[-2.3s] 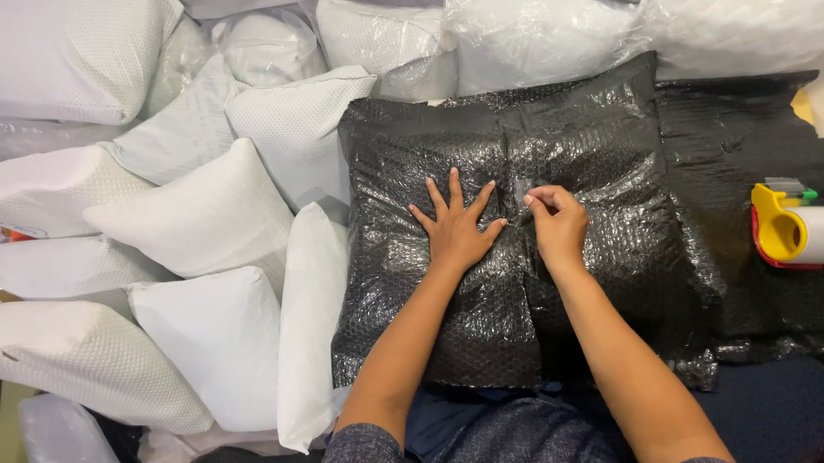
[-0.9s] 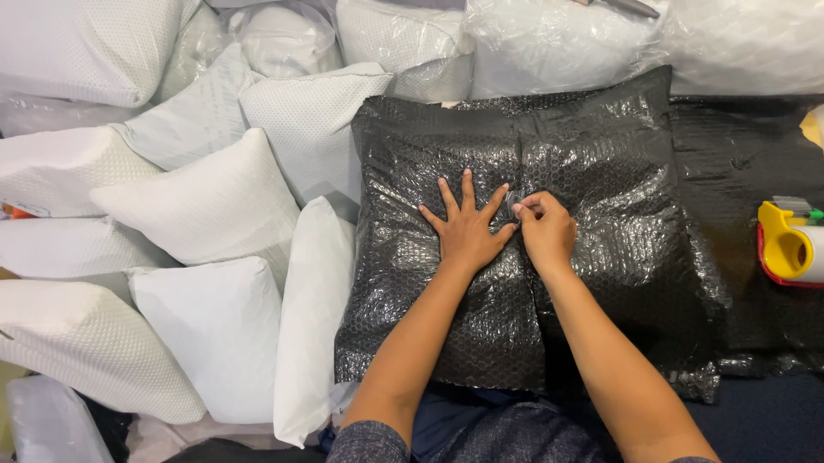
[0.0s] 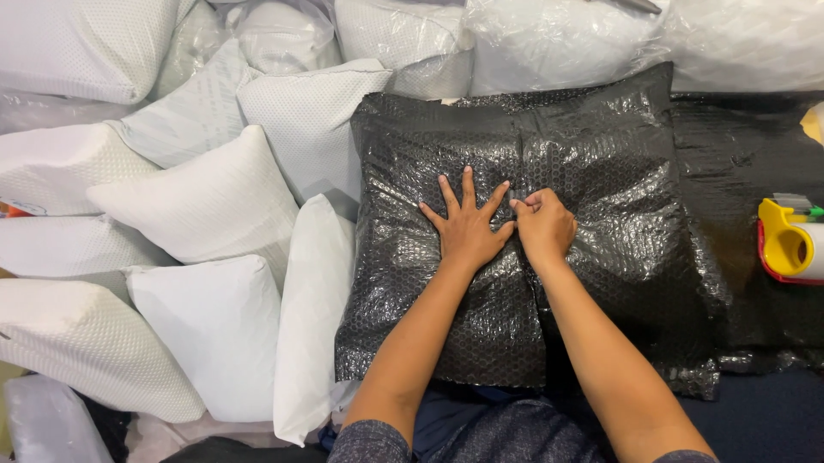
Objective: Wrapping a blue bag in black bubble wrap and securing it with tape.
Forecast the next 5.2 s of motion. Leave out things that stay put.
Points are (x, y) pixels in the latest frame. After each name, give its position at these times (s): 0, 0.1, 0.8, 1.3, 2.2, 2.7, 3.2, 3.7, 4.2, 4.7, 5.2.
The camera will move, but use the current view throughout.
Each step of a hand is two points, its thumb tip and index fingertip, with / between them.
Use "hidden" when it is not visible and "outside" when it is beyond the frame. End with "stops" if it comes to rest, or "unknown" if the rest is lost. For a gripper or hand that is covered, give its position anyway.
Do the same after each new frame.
black bubble wrap sheet: (521, 238) (521, 238) (521, 238) (521, 238) (521, 238) (521, 238) (521, 238) (521, 238) (521, 238) (524, 220) (532, 221)
piece of clear tape: (515, 198) (515, 199) (517, 201) (536, 193) stops
left hand: (509, 223)/(503, 185) (508, 223)/(503, 184) (509, 224)/(502, 185) (509, 226)/(500, 186) (497, 216)/(500, 186) (494, 216)/(499, 184) (505, 231)/(507, 205) (510, 229)/(506, 200) (355, 297)/(317, 271) (367, 265)/(346, 249) (451, 322)/(459, 302)
right hand: (515, 207)/(528, 209) (514, 206)/(528, 210) (528, 205)/(544, 208) (507, 241)/(513, 206) (512, 253)/(513, 211) (512, 253)/(511, 214) (511, 253)/(510, 215) (513, 245)/(515, 209) (654, 313)/(703, 291) (631, 272)/(668, 264) (577, 310)/(578, 316)

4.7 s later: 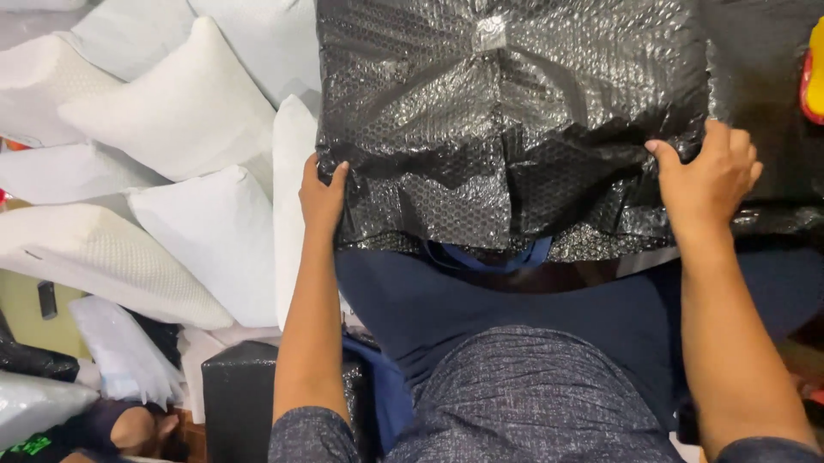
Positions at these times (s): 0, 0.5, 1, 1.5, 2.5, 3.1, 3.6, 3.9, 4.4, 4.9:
black bubble wrap sheet: (510, 90) (516, 89) (523, 89) (516, 95) (546, 68) (524, 82) (516, 80) (511, 80) (524, 71) (522, 61)
blue bag with handles: (489, 258) (489, 258) (489, 258) (489, 258) (584, 153) (552, 187) (516, 166) (518, 170) (555, 148) (557, 138)
left hand: (344, 169)/(321, 154) (438, 222)/(442, 200) (400, 150)/(413, 115) (455, 190)/(471, 140) (441, 104)/(459, 83) (436, 124)/(459, 107) (436, 145)/(470, 73) (458, 130)/(489, 121) (450, 91)/(480, 83) (439, 86)/(473, 69)
right hand: (655, 144)/(706, 128) (581, 197)/(582, 203) (670, 81)/(668, 75) (607, 104)/(594, 95) (551, 229)/(562, 220) (539, 223)/(553, 168) (536, 88)/(551, 74) (537, 88)/(547, 72) (535, 222)/(532, 218) (553, 190)/(538, 169)

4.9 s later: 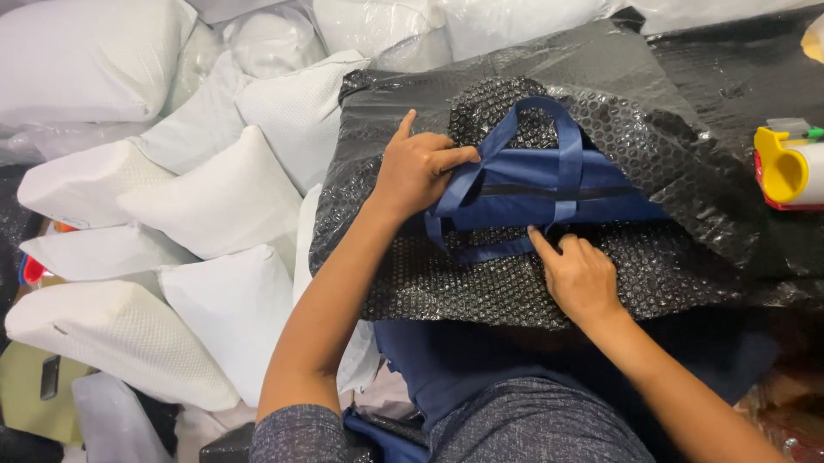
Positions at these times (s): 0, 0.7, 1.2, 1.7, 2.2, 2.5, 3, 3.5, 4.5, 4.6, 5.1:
black bubble wrap sheet: (515, 144) (509, 149) (507, 151) (511, 153) (514, 158) (510, 158) (513, 139) (518, 145) (512, 168) (510, 171) (510, 164)
blue bag with handles: (543, 188) (537, 193) (536, 196) (536, 200) (521, 226) (517, 227) (549, 190) (540, 209) (492, 227) (490, 228) (500, 234)
left hand: (451, 165)/(478, 152) (452, 172)/(478, 159) (450, 174)/(478, 160) (453, 179)/(481, 164) (452, 222)/(473, 208) (453, 218)/(468, 205) (461, 156)/(475, 148) (465, 190)/(478, 182) (476, 191)/(458, 149) (467, 186)/(459, 161) (462, 170)/(454, 159)
right hand: (552, 252)/(537, 233) (469, 277)/(458, 266) (444, 276)/(438, 258) (479, 273)/(483, 259) (555, 267)/(555, 253) (553, 256)/(557, 247) (523, 253)/(527, 235) (522, 271)/(521, 249) (529, 202)/(532, 206) (529, 206)/(528, 209) (546, 190)/(555, 196)

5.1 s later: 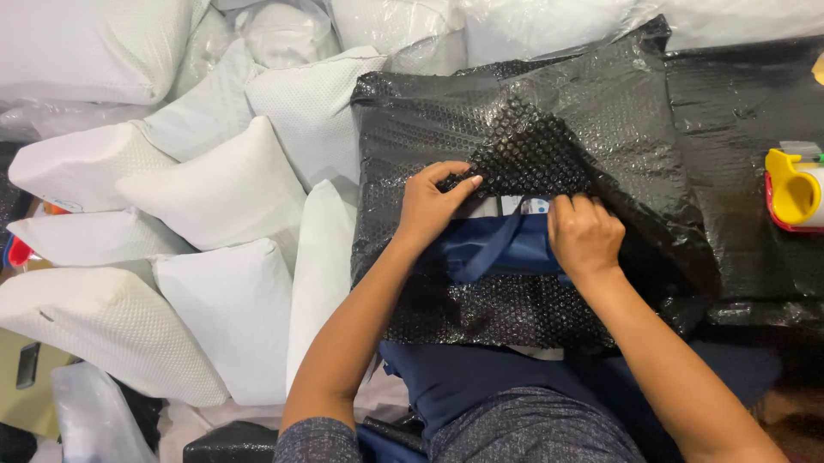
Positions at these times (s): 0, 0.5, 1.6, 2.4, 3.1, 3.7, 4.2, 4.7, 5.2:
black bubble wrap sheet: (525, 180) (523, 180) (530, 175) (532, 178) (529, 183) (532, 190) (533, 190) (523, 208) (522, 196)
blue bag with handles: (509, 244) (530, 238) (470, 258) (519, 237) hidden hidden hidden hidden hidden
left hand: (478, 183)/(470, 171) (473, 180)/(465, 167) (465, 195)/(474, 181) (478, 216)/(461, 161) (433, 195)/(445, 148) (451, 215)/(438, 144) (491, 284)/(508, 249) (509, 332)/(510, 310) (501, 286)/(506, 239)
right hand: (555, 203)/(563, 210) (483, 251)/(473, 232) (497, 261)/(505, 264) (587, 186)/(616, 138) (538, 304)/(539, 297) (485, 265)/(483, 228) (498, 295)/(514, 287) (556, 307)/(549, 290) (539, 293)/(535, 265)

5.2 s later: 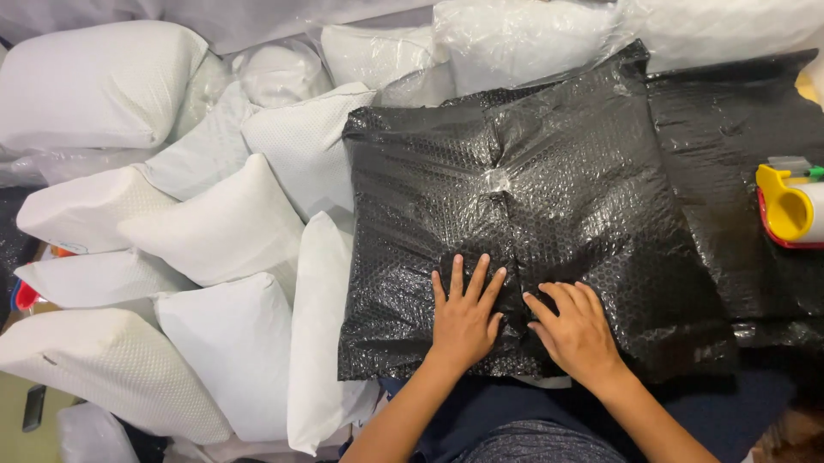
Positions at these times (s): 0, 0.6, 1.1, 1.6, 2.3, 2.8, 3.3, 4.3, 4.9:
left hand: (498, 315)/(500, 269) (499, 331)/(504, 287) (466, 320)/(462, 284) (386, 323)/(389, 312) (345, 356)/(319, 341) (484, 361)/(504, 319) (490, 353)/(500, 339) (496, 348)/(516, 335) (503, 355)/(520, 339)
right hand: (535, 322)/(530, 295) (556, 323)/(562, 293) (550, 323)/(548, 298) (481, 300)/(470, 287) (480, 373)/(466, 342) (550, 354)/(529, 326) (553, 340)/(542, 340) (537, 366)/(540, 347) (542, 319)/(543, 312)

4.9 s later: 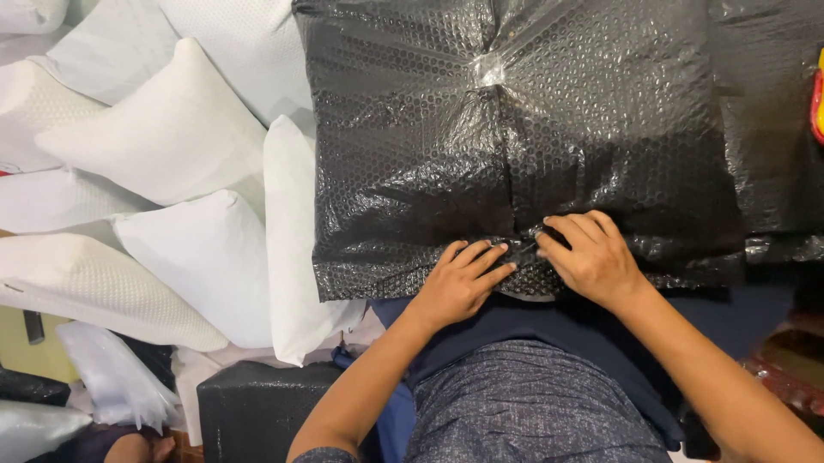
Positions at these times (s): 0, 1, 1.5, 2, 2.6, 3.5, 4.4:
black bubble wrap sheet: (515, 129) (517, 126) (513, 121) (518, 131) (515, 132) (513, 121) (559, 147)
yellow and red tape dispenser: (819, 100) (819, 100) (819, 100) (819, 100) (819, 100) (819, 100) (609, 226)
left hand: (495, 281)/(513, 264) (501, 301)/(510, 247) (486, 256)/(507, 235) (486, 273)/(504, 244) (484, 264)/(492, 240) (474, 255)/(457, 234) (662, 225)/(646, 170)
right hand: (539, 243)/(541, 234) (531, 270)/(527, 261) (543, 237)/(535, 238) (536, 238)/(530, 231) (523, 241)/(524, 233) (822, 129)/outside (602, 302)/(658, 250)

